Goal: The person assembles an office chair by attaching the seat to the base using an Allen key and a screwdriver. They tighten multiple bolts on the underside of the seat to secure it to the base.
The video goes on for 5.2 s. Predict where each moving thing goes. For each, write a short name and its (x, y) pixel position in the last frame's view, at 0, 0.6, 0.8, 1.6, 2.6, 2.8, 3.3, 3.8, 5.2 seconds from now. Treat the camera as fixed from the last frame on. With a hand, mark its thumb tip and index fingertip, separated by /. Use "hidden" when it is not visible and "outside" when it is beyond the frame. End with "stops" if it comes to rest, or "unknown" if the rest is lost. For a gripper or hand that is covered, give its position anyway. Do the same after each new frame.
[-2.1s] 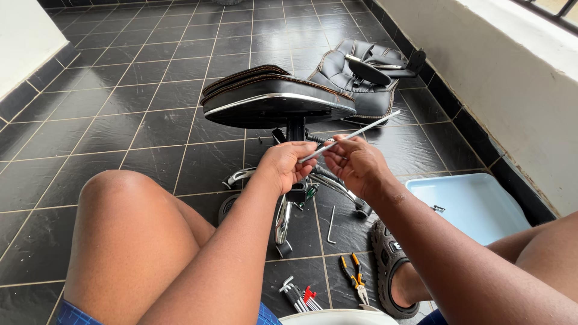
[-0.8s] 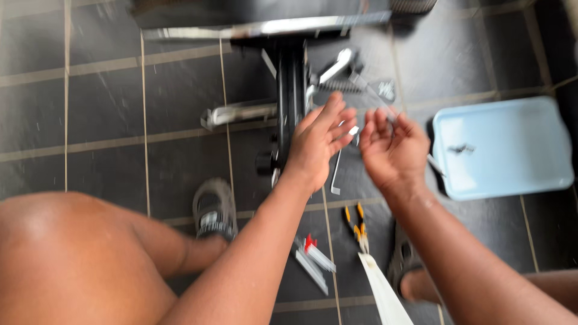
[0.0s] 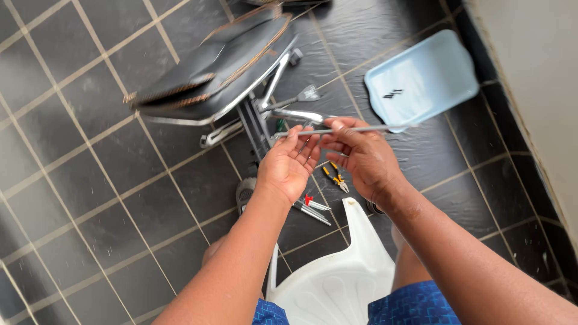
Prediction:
long thin metal rod: (339, 131) (573, 139) outside outside outside outside outside outside outside
left hand: (293, 133)/(297, 130) (492, 85)/(500, 100) outside outside outside outside outside outside outside
right hand: (339, 124)/(330, 123) outside outside outside outside outside outside outside outside

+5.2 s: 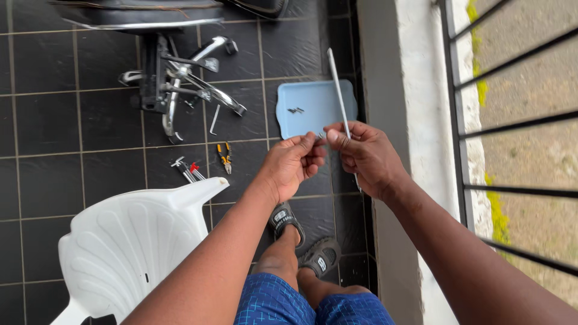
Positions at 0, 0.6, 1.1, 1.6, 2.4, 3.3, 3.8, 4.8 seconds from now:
long thin metal rod: (343, 116) (211, 66) outside outside outside outside outside outside
small metal bolt: (321, 135) (188, 117) (164, 86) (230, 40) (177, 17) outside hidden hidden
left hand: (311, 133)/(321, 142) (185, 114)/(200, 115) (154, 75)/(161, 63) (222, 12)/(223, 9) outside outside outside outside
right hand: (332, 131)/(327, 133) (207, 78)/(208, 88) outside outside outside outside outside outside

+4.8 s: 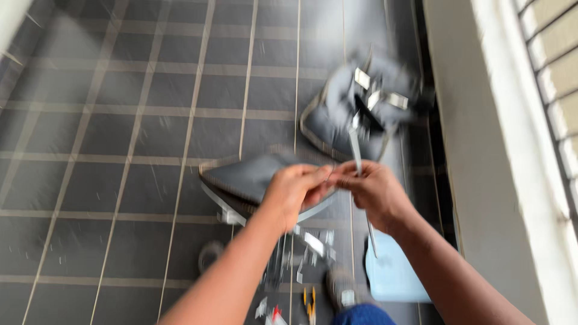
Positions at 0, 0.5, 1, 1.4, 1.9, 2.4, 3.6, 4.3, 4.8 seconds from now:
long thin metal rod: (363, 190) (304, 240) (303, 249) (303, 269) (326, 322) (318, 289) (307, 284) stops
silver L-shaped Allen key: hidden hidden hidden (302, 270) (302, 270) (302, 270) hidden (328, 285) (305, 293)
small metal bolt: hidden hidden (298, 251) (297, 260) (290, 323) hidden hidden (316, 282) (282, 287)
left hand: (327, 170)/(326, 178) (285, 234)/(293, 228) (293, 249)/(299, 248) (299, 250)/(298, 255) (295, 291)/(299, 293) (256, 259)/(258, 258) (282, 273)/(285, 273) (314, 273)/(316, 270) (282, 254)/(286, 254)
right hand: (333, 177)/(335, 180) (310, 219)/(300, 224) (308, 237)/(301, 246) (303, 257)/(301, 257) (328, 300)/(330, 296) (326, 281)/(325, 279) (300, 275)/(303, 272) (338, 277)/(334, 280) (330, 306)/(322, 305)

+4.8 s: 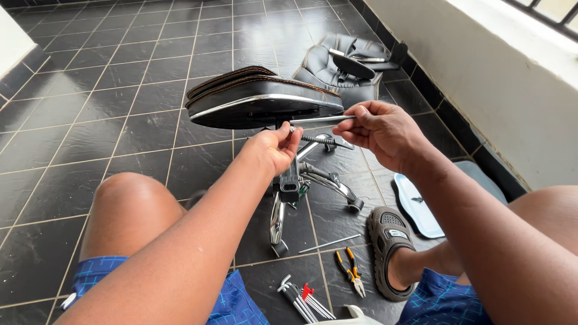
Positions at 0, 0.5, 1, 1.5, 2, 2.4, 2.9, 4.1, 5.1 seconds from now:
silver L-shaped Allen key: (323, 119) (315, 120) (315, 155) (332, 189) (333, 244) (325, 242) stops
small metal bolt: (293, 127) (286, 126) hidden hidden hidden (338, 216) (351, 220) stops
black leather seat cushion: (264, 99) (264, 99) (264, 99) (264, 99) (264, 99) (264, 99) (264, 99) (260, 88) (291, 99)
left hand: (286, 121)/(292, 127) (280, 120)/(282, 123) (300, 136)/(297, 136) (332, 193)/(330, 191) (264, 212)/(266, 216) (247, 178)/(263, 189) (265, 136)/(260, 145) (246, 76)/(261, 97) (221, 122)/(234, 122)
right hand: (359, 104)/(350, 113) (348, 104)/(339, 113) (332, 171)/(329, 175) (330, 204)/(330, 195) (336, 237)/(335, 240) (340, 217)/(341, 223) (320, 151)/(327, 154) (311, 91)/(302, 112) (300, 142)/(303, 138)

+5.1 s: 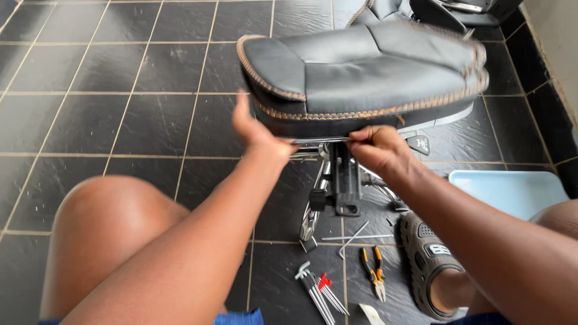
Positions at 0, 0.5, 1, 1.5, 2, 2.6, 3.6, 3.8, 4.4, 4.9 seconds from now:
black leather seat cushion: (361, 81) (358, 98) (368, 94) (366, 100) (363, 103) (363, 101) (366, 106) (367, 102) (371, 109) (360, 94)
chrome wheeled chair base: (341, 167) (341, 167) (341, 167) (341, 167) (341, 167) (341, 167) (341, 167) (341, 167) (335, 186) (338, 178)
left hand: (264, 102)/(279, 100) (276, 126)/(270, 115) (265, 130)/(277, 139) (326, 164)/(319, 170) (332, 163)/(322, 169) (329, 152)/(313, 162) (314, 139)/(294, 154) (309, 137)/(284, 155) (311, 141)/(302, 156) (296, 124)/(288, 149)
right hand: (356, 133)/(359, 127) (430, 121)/(416, 140) (421, 144)/(407, 151) (408, 162)/(401, 163) (399, 165)/(387, 171) (394, 159)/(385, 164) (489, 169)/(437, 175) (490, 159)/(435, 166) (376, 192)/(367, 199) (369, 180)/(362, 188)

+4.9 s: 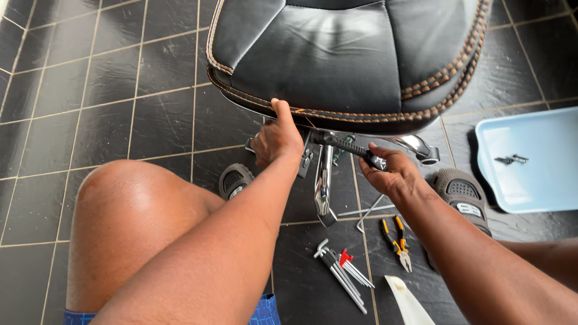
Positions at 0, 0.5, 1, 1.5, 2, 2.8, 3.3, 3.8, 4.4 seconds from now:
black leather seat cushion: (343, 50) (320, 40) (271, 18) (254, 74) (198, 100) (190, 151) (178, 156) stops
chrome wheeled chair base: (327, 149) (315, 115) (323, 71) (327, 73) (297, 71) (246, 108) (192, 153) (158, 155) (218, 157)
left hand: (277, 97)/(279, 125) (255, 75)/(216, 59) (299, 90)/(230, 52) (298, 135)/(262, 109) (280, 149)/(264, 142) (257, 183)/(235, 188) (246, 204)/(236, 199) (200, 192)/(182, 200) (193, 200)/(194, 202)
right hand: (375, 145)/(369, 154) (363, 119)/(362, 130) (374, 65)/(385, 56) (326, 69)/(338, 52) (245, 106)/(255, 92) (273, 177)/(305, 128) (255, 185)/(269, 150) (250, 183)/(246, 179) (227, 168)/(222, 170)

